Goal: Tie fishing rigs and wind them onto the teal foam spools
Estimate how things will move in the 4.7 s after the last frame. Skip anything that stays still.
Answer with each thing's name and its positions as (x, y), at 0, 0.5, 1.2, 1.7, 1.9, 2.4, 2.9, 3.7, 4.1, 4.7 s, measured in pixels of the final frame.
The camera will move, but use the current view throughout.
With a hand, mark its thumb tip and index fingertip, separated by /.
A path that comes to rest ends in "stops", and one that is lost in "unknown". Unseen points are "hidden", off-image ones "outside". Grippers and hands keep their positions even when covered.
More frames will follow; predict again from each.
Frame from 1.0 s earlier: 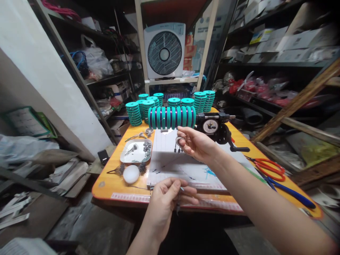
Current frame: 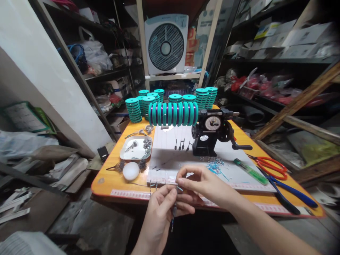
fishing rig with dark sinker: (173, 212) (173, 209) (169, 200) (167, 195) stops
fishing rig with dark sinker: (188, 146) (188, 146) (184, 158) (194, 192) (190, 210) (187, 222) (185, 163) (181, 185) (182, 207) (180, 235)
left hand: (179, 186)/(185, 192) (179, 189)/(182, 196) (179, 193)/(177, 178) (189, 180)/(200, 197) (187, 196)/(197, 216) (184, 206)/(196, 229) (185, 195)/(187, 184) (184, 160)/(190, 172) (184, 181)/(189, 196) (183, 203)/(188, 216)
right hand: (179, 181)/(180, 185) (177, 187)/(178, 189) (185, 143)/(182, 153) (190, 139)/(195, 152) (188, 141)/(193, 153) (186, 141)/(192, 153) (183, 148)/(179, 156) (182, 130)/(186, 140) stops

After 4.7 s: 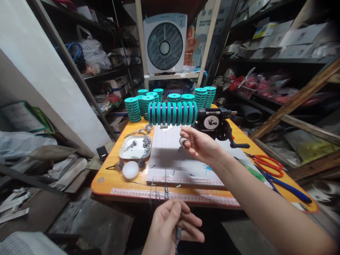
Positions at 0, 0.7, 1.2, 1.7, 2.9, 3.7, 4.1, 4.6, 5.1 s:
fishing rig with dark sinker: (178, 231) (178, 230) (177, 228) (173, 225) (173, 217) (174, 200) (178, 187) (182, 194) (182, 213)
left hand: (182, 200)/(187, 212) (182, 210)/(188, 224) (179, 213)/(187, 224) (174, 215)/(179, 229) (173, 212)/(181, 228) (170, 187)/(166, 173) (184, 157)/(187, 165) (184, 176)/(187, 188) (184, 188)/(188, 202)
right hand: (181, 128)/(186, 137) (181, 127)/(186, 137) (181, 132)/(179, 141) (174, 217)/(174, 218) (175, 209)/(171, 204) (177, 190)/(175, 194) (196, 142)/(182, 143) (183, 134)/(186, 143) (183, 134)/(186, 143)

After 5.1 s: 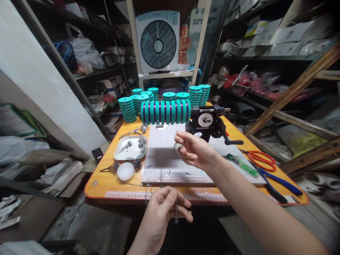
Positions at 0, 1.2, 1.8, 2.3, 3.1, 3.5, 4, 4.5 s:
fishing rig with dark sinker: (176, 214) (170, 219) (169, 215) (169, 198) stops
fishing rig with dark sinker: (177, 145) (177, 145) (177, 145) (181, 163) (189, 208) (188, 229) (188, 240) (190, 241)
left hand: (179, 188)/(183, 201) (172, 194)/(175, 200) (172, 194)/(179, 192) (165, 202)/(165, 188) (187, 198)/(195, 216) (186, 213)/(192, 236) (183, 222)/(189, 247) (185, 222)/(194, 239)
right hand: (177, 133)/(180, 142) (171, 187)/(169, 187) (180, 161)/(176, 154) (181, 144)/(179, 155) (187, 148)/(192, 162) (187, 149)/(191, 161) (187, 148)/(191, 161) (185, 150)/(183, 161)

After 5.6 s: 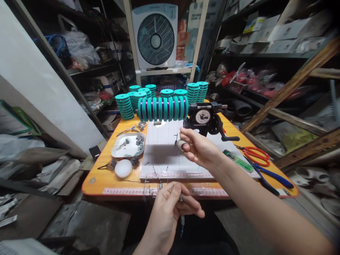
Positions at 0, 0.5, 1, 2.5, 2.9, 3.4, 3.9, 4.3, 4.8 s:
fishing rig with dark sinker: (182, 217) (180, 228) (178, 226) (180, 192) (181, 181) (183, 208) (183, 212) (177, 208) (176, 195)
left hand: (181, 182)/(188, 194) (181, 194)/(188, 209) (180, 202)/(186, 217) (171, 176)/(171, 166) (185, 154)/(185, 162) (184, 185)/(185, 195) (181, 190)/(185, 194) (179, 188)/(181, 196) (176, 195)/(176, 186)
right hand: (180, 129)/(187, 141) (180, 129)/(187, 142) (180, 129)/(186, 142) (180, 128)/(188, 141) (180, 129)/(187, 143) (180, 129)/(187, 142) (181, 131)/(179, 143) (178, 191)/(177, 192) (176, 139)/(174, 129)

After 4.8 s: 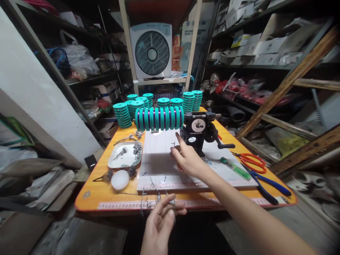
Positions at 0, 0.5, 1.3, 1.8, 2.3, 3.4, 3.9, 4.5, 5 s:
fishing rig with dark sinker: (173, 150) (181, 168) (190, 252) outside outside (185, 251) outside outside outside
left hand: (174, 209)/(174, 198) (184, 177)/(185, 164) (189, 227)/(201, 247) unknown
right hand: (173, 149)/(171, 138) (184, 150)/(181, 165) (184, 147)/(190, 159) (184, 146)/(191, 159) (185, 148)/(190, 159) (182, 140)/(190, 150) (182, 140)/(190, 151) (183, 140)/(189, 151) (175, 180)/(169, 190)

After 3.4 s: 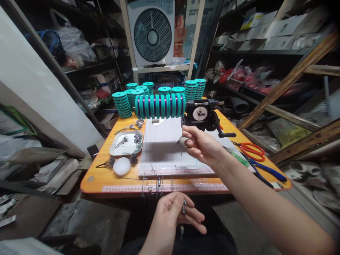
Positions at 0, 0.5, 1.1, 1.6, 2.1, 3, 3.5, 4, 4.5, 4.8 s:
fishing rig with dark sinker: (182, 225) (180, 236) (178, 235) (176, 233) (175, 231) (183, 174) (177, 211) (182, 224) (181, 228) (172, 229)
left hand: (183, 192)/(191, 207) (185, 209)/(192, 219) (181, 217)/(191, 232) unknown
right hand: (182, 126)/(190, 137) (183, 126)/(190, 138) (183, 127)/(189, 138) (174, 164)/(168, 174) (172, 227)/(175, 226) (191, 134)/(179, 139) (183, 125)/(190, 137) (182, 126)/(189, 137) (182, 139)/(172, 148) (175, 214)/(170, 207)

